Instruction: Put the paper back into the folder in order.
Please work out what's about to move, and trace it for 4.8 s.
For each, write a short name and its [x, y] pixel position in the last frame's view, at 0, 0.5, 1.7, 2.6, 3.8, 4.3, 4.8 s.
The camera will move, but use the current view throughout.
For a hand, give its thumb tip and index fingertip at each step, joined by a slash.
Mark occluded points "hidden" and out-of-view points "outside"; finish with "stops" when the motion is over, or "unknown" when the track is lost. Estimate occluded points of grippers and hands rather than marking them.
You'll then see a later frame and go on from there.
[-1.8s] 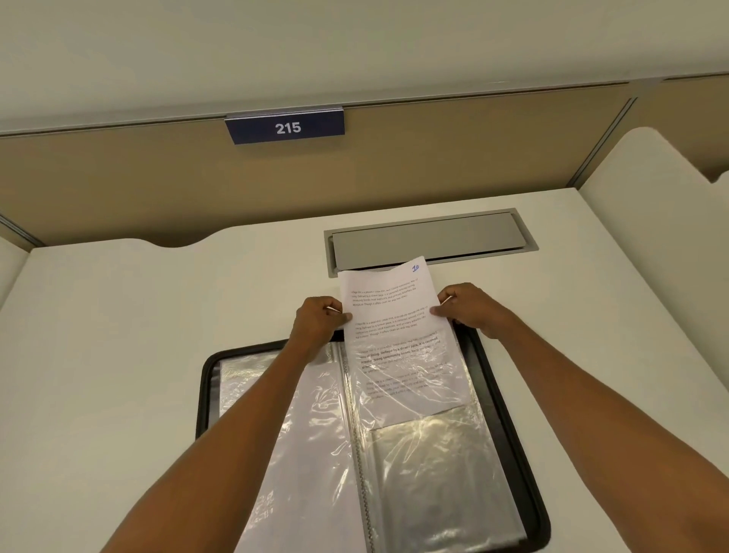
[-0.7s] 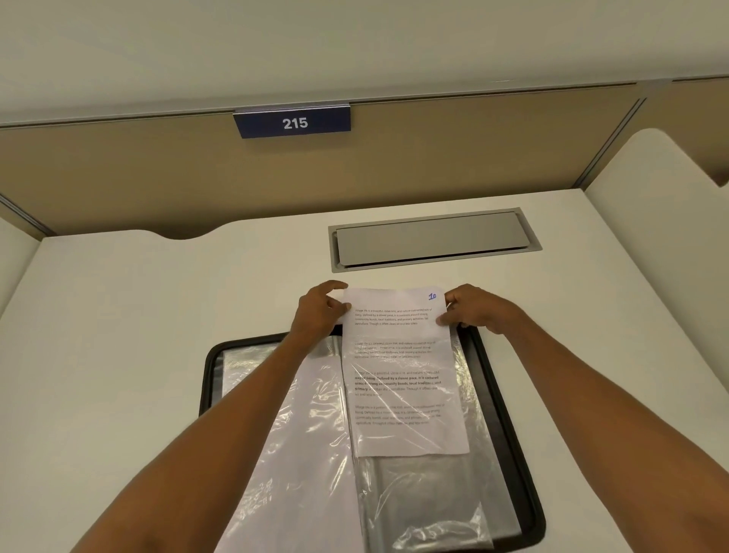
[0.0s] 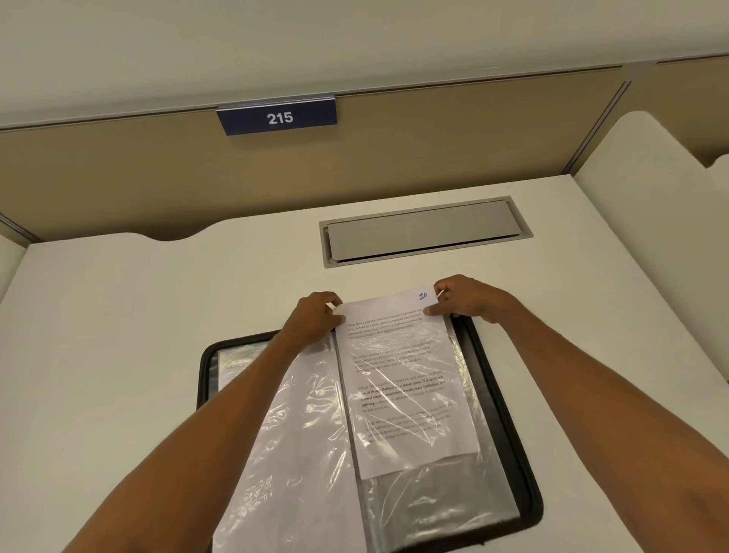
printed white paper sheet: [402, 381] [404, 380] [411, 403] [419, 433] stops
left hand: [344, 318]/[340, 313] [354, 330]/[349, 310] [358, 323]/[361, 316] [357, 328]/[363, 334] [375, 346]/[376, 336] [354, 354]/[365, 342] [354, 360]/[363, 336]
right hand: [430, 320]/[429, 309] [444, 333]/[437, 312] [439, 323]/[438, 309] [444, 328]/[439, 325] [440, 329]/[443, 327] [404, 352]/[405, 327] [416, 403]/[427, 367]

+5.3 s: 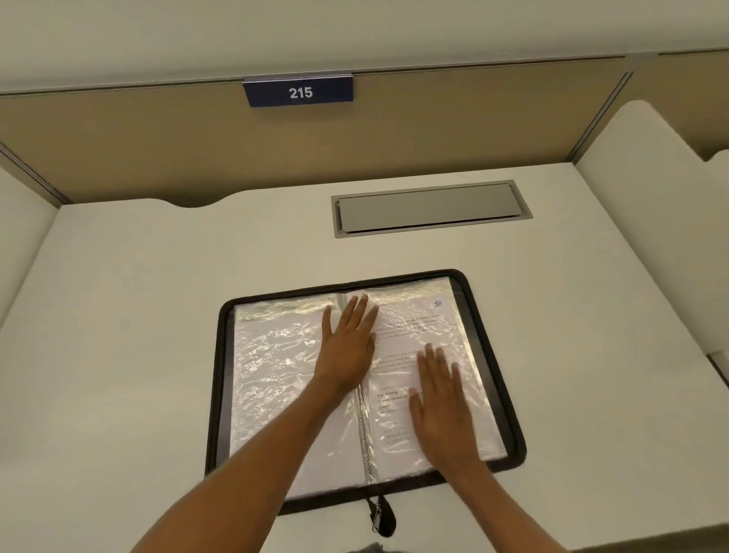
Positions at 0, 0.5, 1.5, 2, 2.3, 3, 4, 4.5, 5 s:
left hand: [370, 331]/[373, 303] [346, 398]/[341, 364] [254, 405]/[237, 401] [240, 402]/[241, 404] [278, 381]/[289, 381] [356, 391]/[352, 363] [377, 394]/[371, 361] [377, 392]/[367, 358] [272, 403]/[241, 380]
right hand: [416, 388]/[428, 353] [455, 414]/[473, 384] [290, 470]/[285, 412] [285, 460]/[287, 410] [274, 382]/[291, 365] [451, 356]/[442, 332] [409, 403]/[413, 368] [446, 409]/[461, 375] [446, 410]/[461, 376]

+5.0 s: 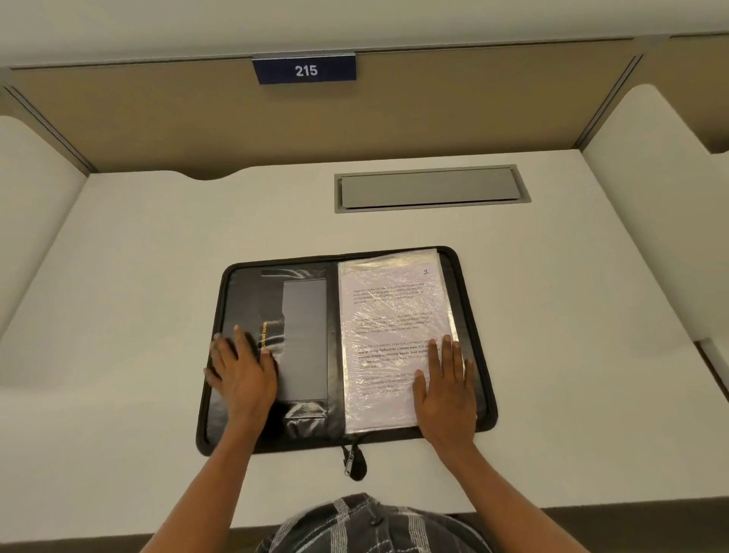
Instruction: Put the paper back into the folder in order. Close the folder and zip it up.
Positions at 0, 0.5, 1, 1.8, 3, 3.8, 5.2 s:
black zippered portfolio folder: [342, 344] [342, 348] [335, 349] [389, 344] [413, 337] [395, 327] [395, 327]
left hand: [263, 356]/[236, 333] [223, 345]/[193, 338] [200, 301]/[204, 311] [306, 265]/[321, 267] [391, 335]/[384, 306] [380, 326]/[370, 301] [335, 445]/[337, 436]
right hand: [423, 373]/[440, 343] [422, 373]/[439, 343] [421, 372]/[436, 344] [300, 279]/[324, 235] [449, 325]/[477, 294] [433, 324]/[452, 299] [340, 462]/[348, 444]

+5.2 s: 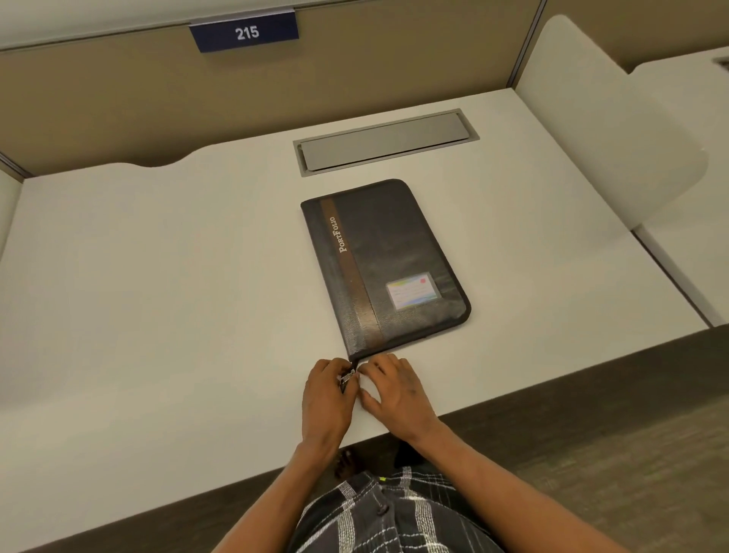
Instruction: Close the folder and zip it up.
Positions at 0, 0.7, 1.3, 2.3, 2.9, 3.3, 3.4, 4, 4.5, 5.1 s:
left hand: [353, 375]/[353, 367] [350, 372]/[352, 366] [351, 374]/[353, 371] [375, 348]/[398, 320] [371, 353]/[392, 319] [401, 340]/[421, 309] [418, 337]/[435, 306] [419, 336]/[444, 306] [413, 339]/[436, 315] [455, 264]/[448, 262]
right hand: [361, 388]/[364, 373] [360, 374]/[362, 375] [369, 366]/[373, 376] [384, 356]/[384, 359] [420, 349]/[421, 357] [422, 346]/[425, 339] [419, 347]/[422, 338] [460, 332]/[465, 336] [473, 318]/[478, 321] [474, 318]/[477, 319]

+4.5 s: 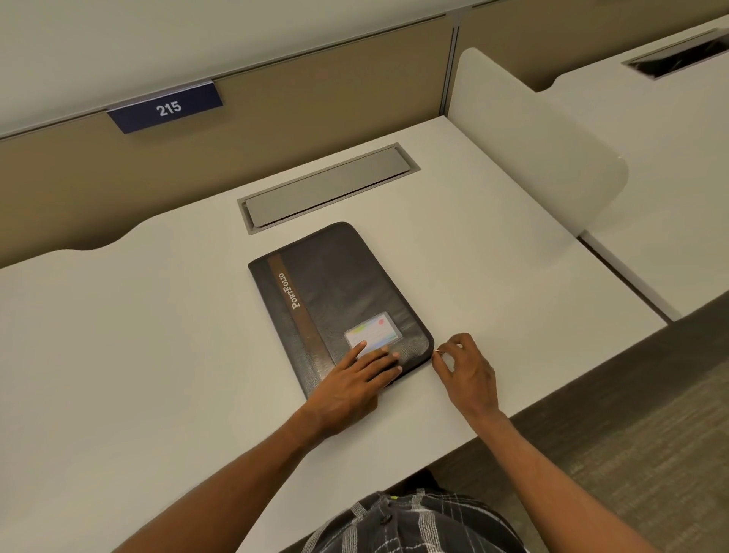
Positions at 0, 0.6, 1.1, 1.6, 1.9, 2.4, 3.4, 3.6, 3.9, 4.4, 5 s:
black zippered portfolio folder: [338, 311] [340, 316] [342, 314] [343, 316] [343, 314] [342, 317] [345, 343] stops
left hand: [380, 390]/[398, 362] [410, 304]/[405, 300] [416, 300]/[406, 302] [411, 299]/[410, 291] [399, 282]/[392, 263] [367, 239]/[336, 219] [373, 254]/[345, 237] [377, 256]/[349, 238] [381, 258]/[353, 240] [379, 254]/[353, 240] [377, 252]/[353, 241]
right hand: [438, 356]/[443, 358] [439, 356]/[441, 356] [437, 334]/[444, 331] [417, 302]/[423, 300] [414, 296]/[415, 298] [416, 295]/[415, 299] [399, 290]/[402, 288] [395, 281]/[398, 280] [390, 275]/[393, 275] [390, 273]/[394, 273] [374, 252]/[377, 251]

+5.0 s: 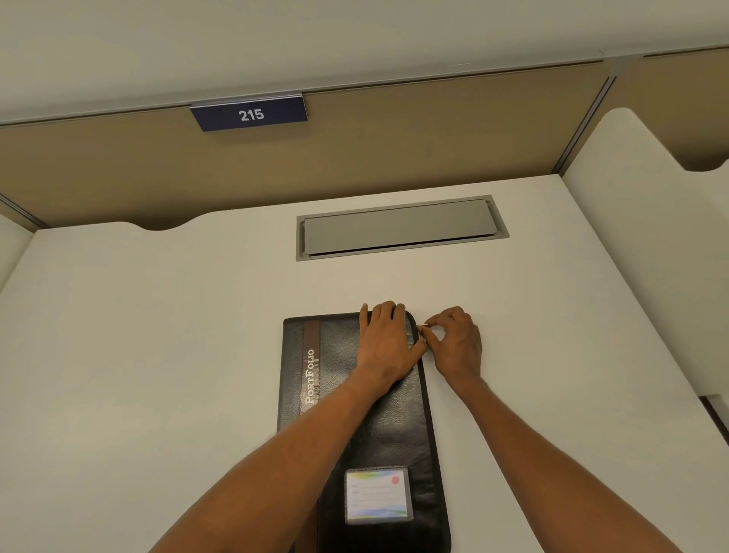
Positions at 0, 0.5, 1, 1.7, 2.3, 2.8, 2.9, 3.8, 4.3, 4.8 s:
left hand: [424, 336]/[401, 308] [413, 309]/[405, 312] [409, 306]/[399, 305] [354, 304]/[345, 301] [352, 306]/[346, 308] [305, 313]/[301, 313] [291, 316]/[287, 317] [309, 360]/[303, 334] [316, 419]/[296, 386] [317, 443]/[280, 422]
right hand: [423, 327]/[426, 327] [418, 313]/[414, 313] [411, 319]/[414, 322] [403, 325]/[414, 327] [363, 316]/[365, 311] [363, 317]/[365, 312] [363, 317]/[365, 313] [372, 369]/[380, 340] [382, 421]/[401, 383] [385, 435]/[427, 404]

